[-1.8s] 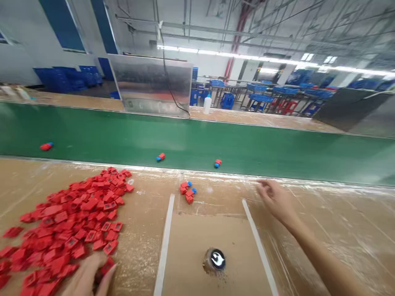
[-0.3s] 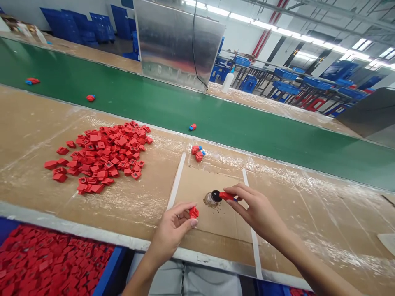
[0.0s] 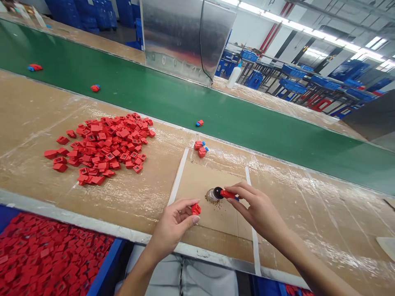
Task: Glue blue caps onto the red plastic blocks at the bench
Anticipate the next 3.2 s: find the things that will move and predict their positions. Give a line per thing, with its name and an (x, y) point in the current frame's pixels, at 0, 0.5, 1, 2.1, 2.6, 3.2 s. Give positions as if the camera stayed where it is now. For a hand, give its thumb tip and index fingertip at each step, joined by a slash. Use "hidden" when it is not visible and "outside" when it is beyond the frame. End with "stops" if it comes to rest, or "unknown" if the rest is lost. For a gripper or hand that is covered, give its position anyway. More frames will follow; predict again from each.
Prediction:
red block assembly with blue cap: (229, 195) (228, 195) (228, 190) (227, 188) (208, 208) (204, 215)
right hand: (230, 196)/(225, 192) (230, 196)/(223, 193) (231, 192)/(224, 187) (232, 191)/(227, 185) (214, 213)/(210, 203) (209, 219)/(204, 214)

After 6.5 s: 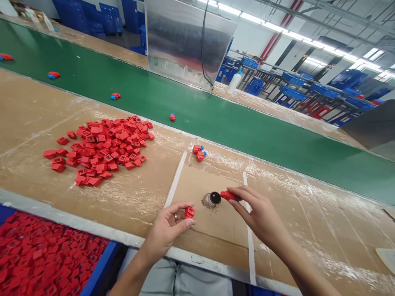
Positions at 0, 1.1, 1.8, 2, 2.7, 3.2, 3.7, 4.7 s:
red block assembly with blue cap: (230, 196) (222, 200) (222, 196) (219, 196) (220, 195) (220, 195) (210, 207) (192, 224)
red plastic block: (189, 212) (191, 214) (191, 214) (191, 214) (191, 214) (192, 215) (194, 218) (193, 225)
left hand: (194, 219)/(194, 206) (196, 222)/(197, 206) (196, 222)/(197, 206) (195, 222)/(197, 206) (195, 222)/(197, 205) (196, 223)/(198, 207) (198, 226)/(197, 212) (199, 232)/(202, 222)
right hand: (231, 198)/(226, 192) (226, 202)/(221, 197) (227, 198)/(221, 193) (224, 198)/(219, 193) (225, 196)/(218, 191) (226, 197)/(221, 190) (219, 212)/(214, 202) (204, 229)/(199, 230)

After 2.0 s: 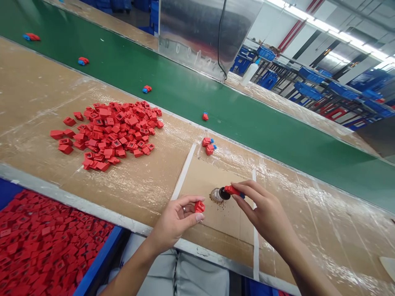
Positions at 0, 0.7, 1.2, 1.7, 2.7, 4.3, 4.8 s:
red block assembly with blue cap: (233, 191) (234, 190) (235, 190) (226, 202) (210, 219) hidden hidden
red plastic block: (199, 206) (200, 207) (201, 207) (202, 211) (201, 217) hidden hidden
red block assembly with blue cap: (205, 117) (205, 117) (205, 117) (205, 117) (205, 117) (205, 117) (260, 131)
red plastic block: hidden hidden hidden hidden hidden (143, 147) (158, 168)
left hand: (204, 215)/(206, 199) (205, 215)/(207, 198) (206, 217)/(207, 200) (207, 219)/(206, 205) (208, 225)/(211, 215) (145, 146)/(141, 149) (157, 164)/(156, 165)
right hand: (236, 193)/(230, 188) (237, 192)/(230, 186) (239, 192)/(233, 185) (231, 208)/(226, 197) (213, 222)/(207, 223) unknown

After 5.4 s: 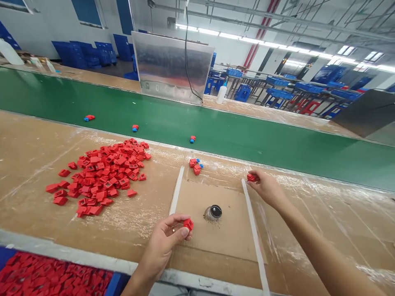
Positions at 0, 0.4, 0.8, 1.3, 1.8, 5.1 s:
red block assembly with blue cap: (252, 177) (239, 207) (228, 212) (222, 217) (223, 211) hidden
red plastic block: (188, 224) (199, 233) (198, 235) (196, 237) (196, 236) hidden
red block assembly with blue cap: (193, 139) (193, 139) (193, 139) (193, 139) (193, 139) (246, 152)
red plastic block: (131, 193) (131, 193) (131, 193) (131, 193) (131, 193) (141, 203)
left hand: (189, 228)/(189, 219) (202, 240)/(200, 227) (200, 242)/(200, 228) (199, 245)/(200, 231) (199, 245)/(198, 231) (150, 208)/(149, 210)
right hand: (250, 181)/(246, 175) (239, 209)/(232, 197) (232, 214)/(225, 206) (228, 216)/(221, 210) (228, 213)/(222, 206) (240, 147)/(243, 148)

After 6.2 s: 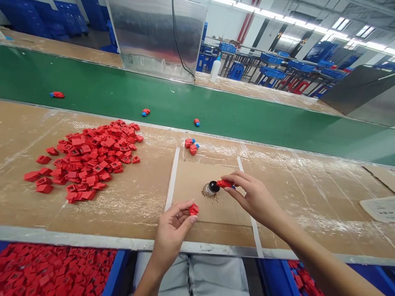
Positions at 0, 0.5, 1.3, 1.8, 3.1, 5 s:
red block assembly with blue cap: (225, 184) (223, 187) (222, 187) (224, 183) (204, 211) hidden
left hand: (196, 215)/(195, 203) (197, 217)/(196, 203) (196, 217)/(196, 204) (197, 217)/(195, 204) (199, 220)/(198, 206) (134, 162)/(135, 164)
right hand: (226, 185)/(221, 181) (223, 189)/(219, 185) (223, 189)/(218, 185) (225, 186)/(219, 180) (205, 215)/(200, 207) (265, 136)/(265, 133)

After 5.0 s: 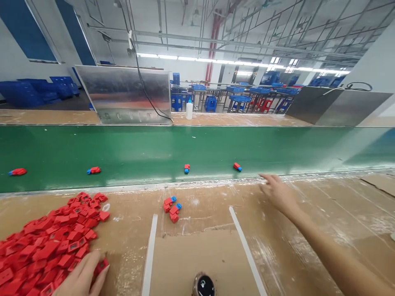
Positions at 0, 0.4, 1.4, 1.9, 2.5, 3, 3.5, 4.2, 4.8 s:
red block assembly with blue cap: (238, 167) (251, 171) (237, 293) outside outside (226, 294) outside outside outside
red plastic block: (101, 266) outside outside outside outside outside outside outside outside
left hand: (100, 264)/(103, 262) outside outside outside outside outside outside outside outside
right hand: (258, 180)/(257, 176) (245, 171)/(246, 172) outside/(229, 295) outside outside outside outside outside outside

